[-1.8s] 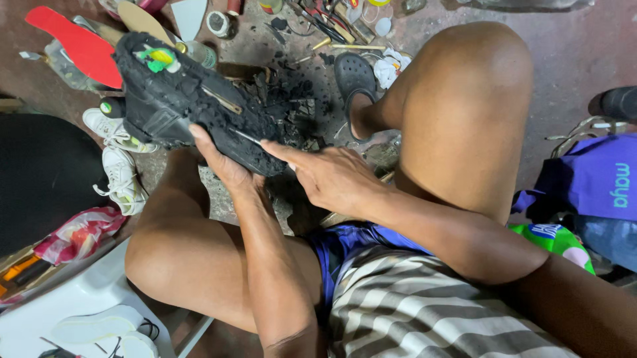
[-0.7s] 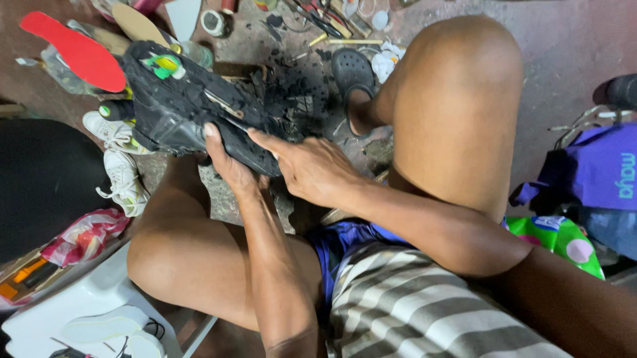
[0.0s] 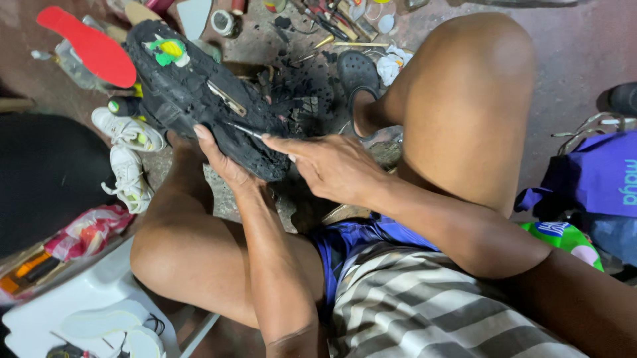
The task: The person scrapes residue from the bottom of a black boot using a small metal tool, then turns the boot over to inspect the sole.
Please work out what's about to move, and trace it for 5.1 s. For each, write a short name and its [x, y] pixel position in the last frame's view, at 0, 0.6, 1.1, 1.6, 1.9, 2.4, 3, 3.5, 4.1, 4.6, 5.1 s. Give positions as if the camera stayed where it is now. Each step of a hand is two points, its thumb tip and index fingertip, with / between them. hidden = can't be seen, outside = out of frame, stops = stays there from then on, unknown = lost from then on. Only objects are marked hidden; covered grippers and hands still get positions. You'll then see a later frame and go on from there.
black leather boot: [204, 102] [217, 110] [212, 109] [213, 112] [211, 116] [199, 115] [216, 121] [211, 115] [222, 121] [183, 123] [194, 122]
screwdriver with yellow and black handle: [265, 138] [265, 129] [265, 125] [261, 121] [263, 125] [259, 133] [264, 118] [262, 125] [271, 112] [273, 142] [269, 136]
left hand: [193, 128]/[222, 92] [219, 134]/[238, 112] [228, 129]/[248, 114] [240, 128]/[249, 115] [235, 132]/[241, 117] [213, 137]/[228, 117] [229, 146]/[241, 123] [229, 138]/[241, 118] [216, 148]/[231, 116] [171, 153]/[200, 105] [190, 148]/[213, 110]
right hand: [297, 160]/[265, 136] [273, 130]/[241, 103] [287, 148]/[261, 121] [283, 145]/[255, 114] [269, 127]/[246, 109] [283, 154]/[256, 130] [276, 128]/[251, 109] [281, 146]/[257, 114] [278, 120]/[255, 95] [305, 167]/[271, 137] [296, 161]/[264, 131]

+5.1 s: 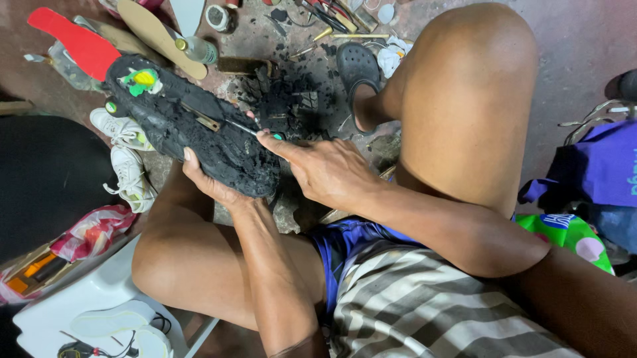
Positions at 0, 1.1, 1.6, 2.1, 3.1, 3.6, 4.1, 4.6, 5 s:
black leather boot: [189, 125] [206, 131] [198, 140] [195, 135] [215, 127] [214, 141] [199, 151] [212, 133] [229, 129]
screwdriver with yellow and black handle: [267, 138] [271, 126] [271, 142] [285, 150] [265, 132] [243, 93] [243, 114] [259, 133] [251, 114]
left hand: [186, 153]/[209, 111] [202, 157]/[221, 122] [181, 179]/[203, 123] [180, 170]/[207, 113] [219, 153]/[243, 112] [204, 169]/[231, 114] [183, 186]/[216, 122] [213, 161]/[235, 124] [228, 157]/[247, 121]
right hand: [295, 163]/[261, 134] [266, 119]/[240, 97] [306, 165]/[268, 136] [326, 175]/[280, 146] [300, 157]/[263, 125] [248, 93]/[211, 76] [257, 116]/[222, 100] [305, 155]/[256, 127] [276, 128]/[239, 98]

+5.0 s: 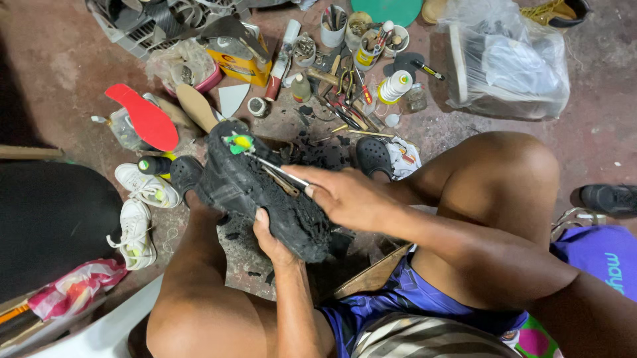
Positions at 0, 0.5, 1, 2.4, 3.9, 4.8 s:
black leather boot: [261, 189] [276, 187] [279, 190] [238, 189] [160, 204] [152, 210]
screwdriver with yellow and black handle: [294, 178] [294, 128] [265, 122] [298, 152] [290, 218] [288, 214]
left hand: [258, 213]/[275, 184] [262, 212]/[283, 184] [273, 212]/[288, 188] [216, 218]/[245, 168] [150, 236]/[168, 173] [152, 241]/[165, 176]
right hand: [313, 191]/[286, 164] [297, 171]/[292, 113] [296, 166]/[276, 118] [311, 188]/[290, 137] [324, 237]/[286, 214] [326, 231]/[284, 210]

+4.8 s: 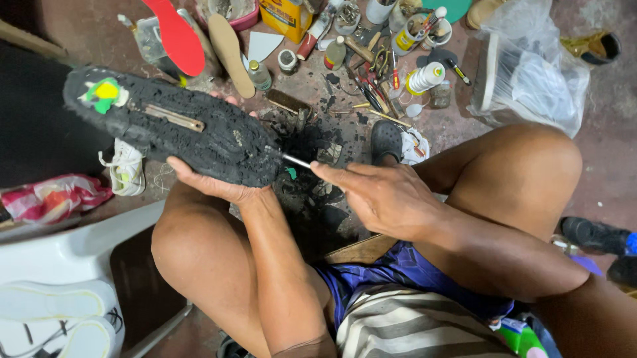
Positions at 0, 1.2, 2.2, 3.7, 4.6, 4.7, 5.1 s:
black leather boot: [174, 129] [178, 122] [183, 122] [290, 112] [333, 109] [341, 118] [340, 153]
screwdriver with yellow and black handle: [320, 168] [294, 156] [317, 162] [371, 70] [390, 54] [394, 50] [400, 68]
left hand: [168, 161]/[195, 98] [174, 152]/[203, 93] [183, 161]/[217, 99] [328, 159]/[316, 138] [220, 137]/[248, 125] [223, 144]/[254, 132] [254, 151]/[278, 138]
right hand: [353, 194]/[317, 163] [316, 177]/[291, 148] [345, 193]/[314, 155] [337, 120]/[350, 68] [361, 119]/[373, 17] [366, 126]/[371, 28] [389, 127]/[374, 46]

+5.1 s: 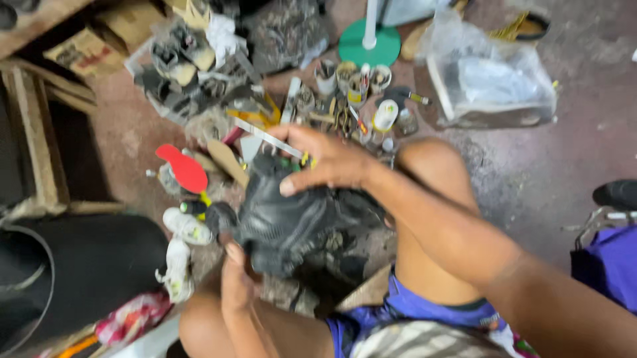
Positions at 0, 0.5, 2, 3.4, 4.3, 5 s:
black leather boot: [285, 214] [250, 207] [235, 203] [181, 275] [192, 259] [194, 249]
screwdriver with yellow and black handle: [282, 145] [279, 139] [284, 145] [306, 260] [298, 255] [301, 246]
left hand: [227, 235]/[249, 218] [274, 231]/[263, 213] [318, 240]/[277, 210] [212, 299]/[182, 285] [248, 274]/[228, 265] [253, 272]/[220, 260]
right hand: [286, 188]/[264, 138] [276, 190]/[266, 126] [254, 193]/[270, 122] [325, 271]/[305, 251] [318, 270]/[295, 246] [319, 262]/[297, 239]

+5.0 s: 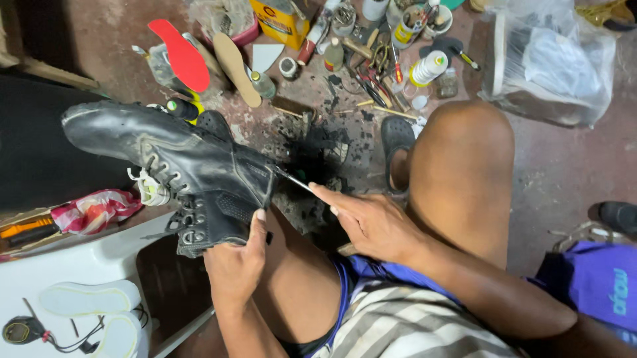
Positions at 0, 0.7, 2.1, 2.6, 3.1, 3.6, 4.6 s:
black leather boot: [189, 171] [184, 183] [200, 178] [203, 176] [196, 185] [199, 186] [209, 182]
screwdriver with yellow and black handle: [318, 193] [314, 204] [307, 196] [320, 200] [328, 206] [302, 204] [327, 205]
left hand: [259, 211]/[220, 190] [238, 228]/[208, 208] [265, 231]/[237, 210] [260, 229]/[231, 208] [218, 234]/[193, 204] [213, 235]/[195, 207] [268, 239]/[247, 217]
right hand: [336, 214]/[314, 184] [339, 224]/[314, 194] [325, 210]/[301, 178] [347, 227]/[318, 190] [349, 228]/[327, 195] [322, 220]/[294, 188] [359, 228]/[329, 193]

